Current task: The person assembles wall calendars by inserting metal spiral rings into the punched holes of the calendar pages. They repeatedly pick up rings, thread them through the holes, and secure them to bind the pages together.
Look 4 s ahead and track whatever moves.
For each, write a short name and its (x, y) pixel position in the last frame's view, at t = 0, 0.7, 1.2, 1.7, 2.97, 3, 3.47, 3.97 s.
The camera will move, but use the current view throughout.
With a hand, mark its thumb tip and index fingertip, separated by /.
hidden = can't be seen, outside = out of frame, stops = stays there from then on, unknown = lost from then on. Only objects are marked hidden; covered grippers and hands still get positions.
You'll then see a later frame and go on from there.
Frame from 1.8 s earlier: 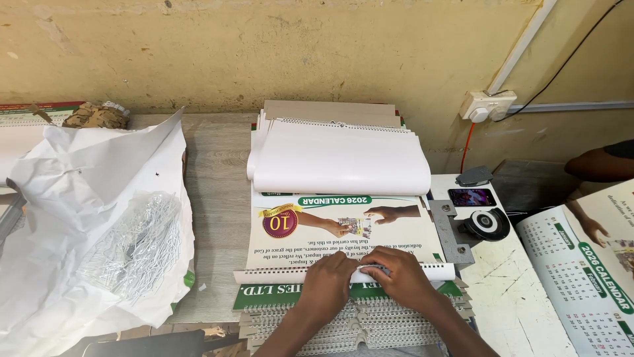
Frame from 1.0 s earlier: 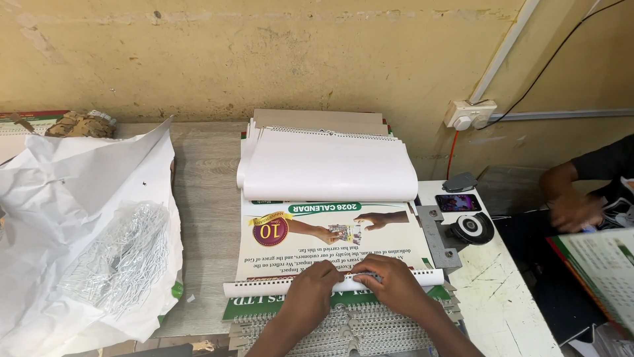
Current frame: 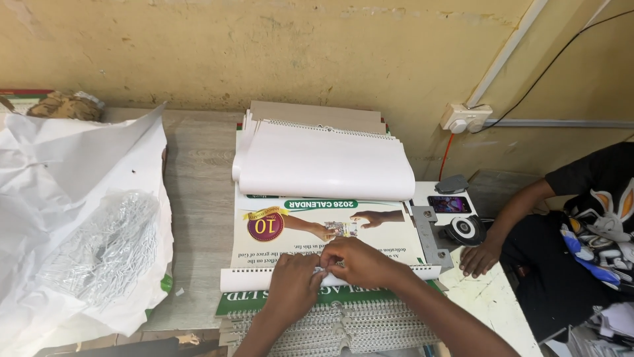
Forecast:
2026 wall calendar: (325, 240) (323, 239) (319, 237) (318, 237) (323, 239) (323, 238) (321, 228) (317, 165)
metal wire hanger hook: (321, 269) (321, 268) (317, 269) (318, 272) (319, 270) (321, 270) (319, 244) (329, 117)
left hand: (326, 273)/(322, 273) (327, 270)/(324, 268) (321, 272)/(322, 272) (323, 277)/(326, 276) (313, 275)/(311, 272) (313, 275)/(311, 272) (295, 266)/(291, 247) (100, 273)/(106, 270)
right hand: (328, 270)/(326, 271) (332, 267)/(328, 270) (329, 270)/(332, 271) (328, 279)/(334, 277) (329, 277)/(330, 272) (330, 279)/(330, 272) (328, 243)/(326, 242) (330, 113)/(329, 114)

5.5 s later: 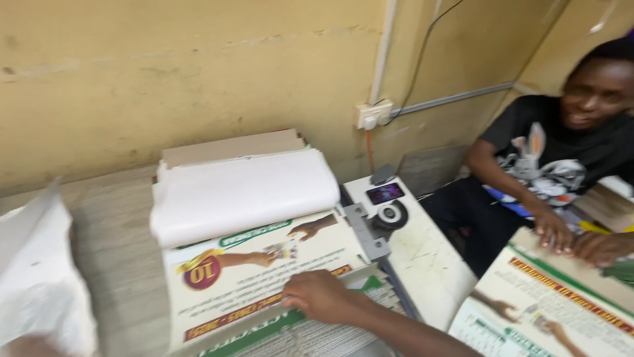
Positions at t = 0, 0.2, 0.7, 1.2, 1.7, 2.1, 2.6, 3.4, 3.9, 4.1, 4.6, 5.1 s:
2026 wall calendar: (269, 273) (266, 271) (257, 270) (257, 275) (253, 265) (255, 267) (256, 269) (258, 271) (259, 277) stops
metal wire hanger hook: hidden hidden (270, 299) (248, 307) (247, 292) (274, 302) (277, 302) (276, 296) (281, 297) (283, 299) (282, 297) (289, 301)
left hand: (140, 336)/(139, 322) (209, 318)/(208, 301) (259, 305)/(260, 304) (237, 309)/(240, 307) (235, 306)/(239, 306) (261, 315)/(264, 314) (263, 311)/(265, 308) (268, 305)/(269, 306) (259, 323)/(275, 305) (264, 325)/(273, 312) (271, 305)/(278, 312) (277, 313)/(284, 314)
right hand: (285, 302)/(288, 302) (283, 301)/(282, 297) (280, 301)/(274, 295) (277, 327)/(268, 286) (280, 286)/(281, 295) (280, 305)/(276, 293) (283, 311)/(285, 302) (283, 303)/(279, 303) (291, 300)/(287, 295) (291, 300)/(286, 297) (290, 300)/(282, 298) (300, 302)/(292, 298)

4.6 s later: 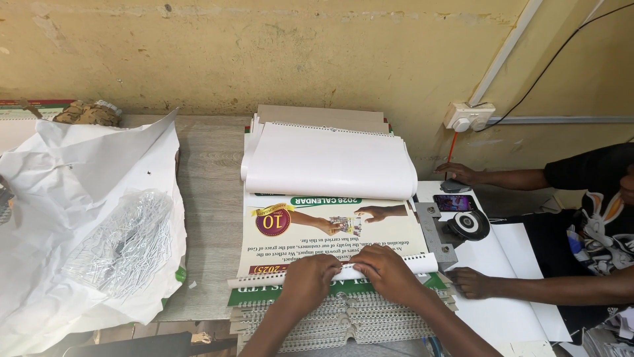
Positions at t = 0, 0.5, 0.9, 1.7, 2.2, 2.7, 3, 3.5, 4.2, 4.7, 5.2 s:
2026 wall calendar: (333, 238) (334, 238) (332, 237) (333, 236) (315, 236) (323, 228) (327, 229) stops
metal wire hanger hook: (347, 263) (352, 269) (354, 268) (335, 268) (327, 266) (328, 268) (326, 262) (327, 261) (332, 259) (330, 260) (327, 260)
left hand: (335, 267)/(339, 275) (339, 276)/(344, 279) (337, 273)/(343, 274) (332, 276)/(329, 270) (340, 267)/(341, 261) (331, 272)/(337, 266) (336, 267)/(336, 263) (336, 265)/(336, 260) (328, 261)/(323, 269) (319, 264)/(318, 267) (322, 265)/(320, 265)
right hand: (355, 268)/(347, 264) (362, 274)/(355, 267) (368, 273)/(363, 268) (340, 268)/(335, 270) (344, 262)/(348, 265) (338, 269)/(342, 276) (335, 264)/(335, 268) (341, 262)/(341, 267) (342, 257)/(340, 260) (346, 259)/(343, 262) (338, 258)/(338, 262)

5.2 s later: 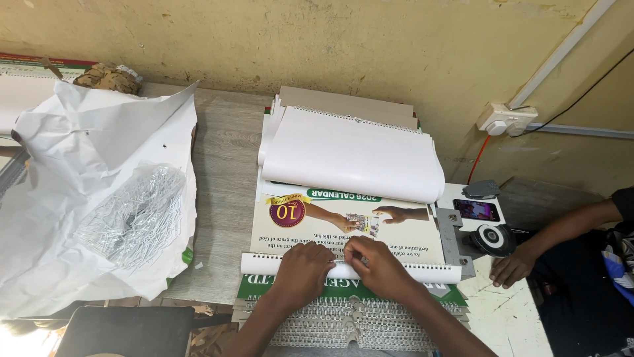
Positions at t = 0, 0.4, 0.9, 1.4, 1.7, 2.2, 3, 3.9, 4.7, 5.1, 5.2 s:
2026 wall calendar: (347, 228) (346, 226) (344, 227) (342, 227) (343, 228) (356, 198) (354, 155) stops
2026 wall calendar: hidden hidden hidden hidden hidden (352, 257) (342, 229) (353, 231) stops
metal wire hanger hook: (339, 261) (337, 261) (341, 265) (349, 265) (347, 265) (364, 184) hidden hidden hidden hidden hidden
metal wire hanger hook: hidden hidden hidden hidden hidden hidden hidden (353, 273) (338, 246) (330, 254) (336, 256)
left hand: (333, 264)/(330, 264) (333, 265)/(333, 261) (332, 269)/(334, 264) (330, 267)/(332, 265) (326, 266)/(332, 264) (232, 256)/(234, 245) (166, 225)/(163, 225) (321, 270)/(329, 269) (320, 250)/(322, 249) (325, 254)/(328, 257) (327, 259)/(329, 261)
right hand: (351, 260)/(351, 264) (347, 272)/(349, 270) (350, 277)/(354, 273) (361, 271)/(358, 264) (361, 269)/(358, 269) (362, 183)/(359, 183) (357, 266)/(351, 253) (370, 268)/(370, 265) (373, 254)/(366, 251) (366, 284)/(359, 273) (367, 279)/(360, 271)

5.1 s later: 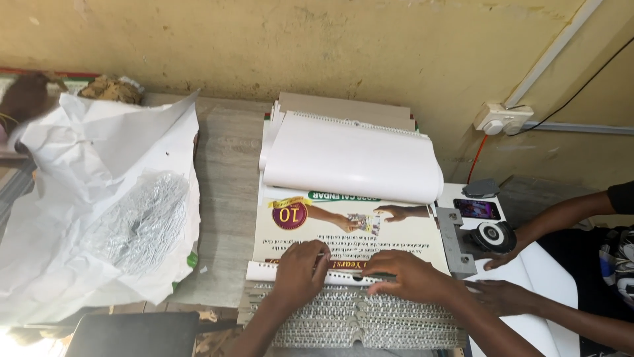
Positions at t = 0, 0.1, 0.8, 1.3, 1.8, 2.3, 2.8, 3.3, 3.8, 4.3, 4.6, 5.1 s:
metal wire hanger hook: (331, 256) (337, 257) (349, 256) (359, 262) (364, 261) (368, 264) (352, 271) (347, 265) (345, 265) stops
left hand: (327, 256)/(329, 259) (329, 261)/(330, 263) (329, 259)/(332, 256) (349, 259)/(352, 259) (353, 261)/(352, 260) (360, 267)/(360, 263) (348, 274)/(344, 269) (348, 268)/(345, 269) (348, 270)/(348, 271) (341, 266)/(330, 272) (339, 263)/(329, 273) (340, 267)/(335, 265)
right hand: (368, 285)/(360, 274) (369, 279)/(361, 272) (369, 259)/(366, 260) (378, 270)/(375, 266) (378, 266)/(375, 263) (378, 265)/(372, 261) (351, 274)/(350, 275) (352, 265)/(353, 270) (354, 269)/(357, 272) (354, 261)/(357, 265) (353, 259)/(355, 260) (349, 270)/(350, 267)

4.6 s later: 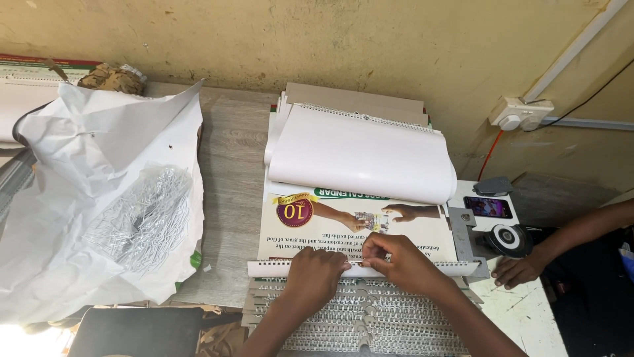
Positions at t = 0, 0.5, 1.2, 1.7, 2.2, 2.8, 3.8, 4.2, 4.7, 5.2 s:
2026 wall calendar: (359, 230) (358, 227) (369, 151) stops
left hand: (348, 264)/(336, 273) (349, 268)/(343, 265) (166, 238)/(166, 227) (160, 240)/(170, 246) (146, 230)/(153, 230) (159, 230)/(159, 237) (152, 215)/(153, 230) (172, 239)/(171, 239) (162, 237)/(167, 238) (162, 232)/(154, 242)
right hand: (363, 262)/(365, 263) (358, 272)/(360, 269) (363, 114)/(368, 104) (379, 296)/(368, 277) (380, 282)/(373, 276) (384, 255)/(382, 253) (371, 260)/(373, 248) (374, 258)/(375, 250) stops

